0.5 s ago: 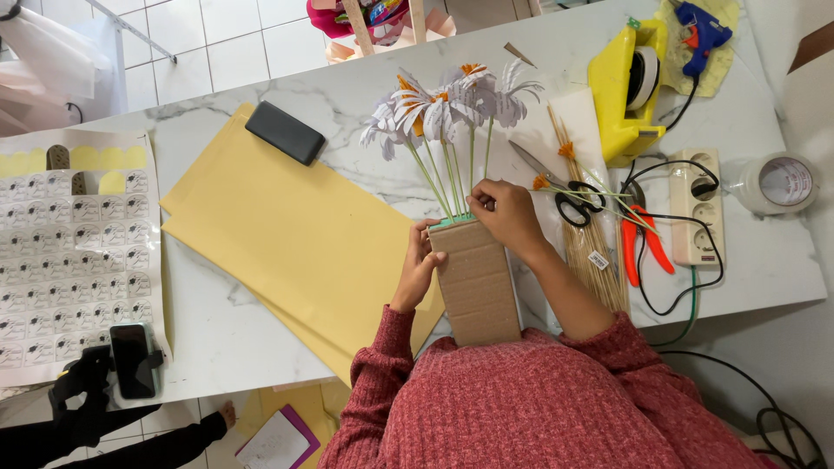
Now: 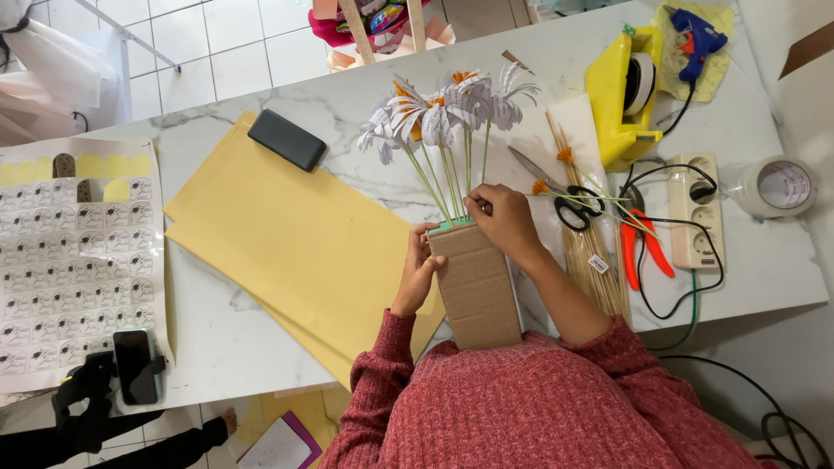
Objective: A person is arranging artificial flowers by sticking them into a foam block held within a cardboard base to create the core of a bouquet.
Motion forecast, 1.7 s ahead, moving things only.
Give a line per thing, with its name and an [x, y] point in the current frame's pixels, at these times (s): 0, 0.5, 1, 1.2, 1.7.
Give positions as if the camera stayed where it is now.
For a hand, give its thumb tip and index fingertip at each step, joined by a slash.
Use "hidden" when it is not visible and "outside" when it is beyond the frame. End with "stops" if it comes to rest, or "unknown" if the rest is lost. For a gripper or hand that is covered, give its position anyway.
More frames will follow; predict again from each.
cardboard base with white artificial flowers: [476, 283] [478, 282] [471, 266] stops
left hand: [443, 259]/[436, 227] [444, 259]/[438, 226] [425, 244]/[424, 209] [429, 230]/[425, 200] [463, 244]/[412, 198]
right hand: [469, 202]/[472, 205] [471, 204]/[472, 207] [476, 233]/[486, 191] [477, 240]/[489, 191] [467, 249]/[496, 195]

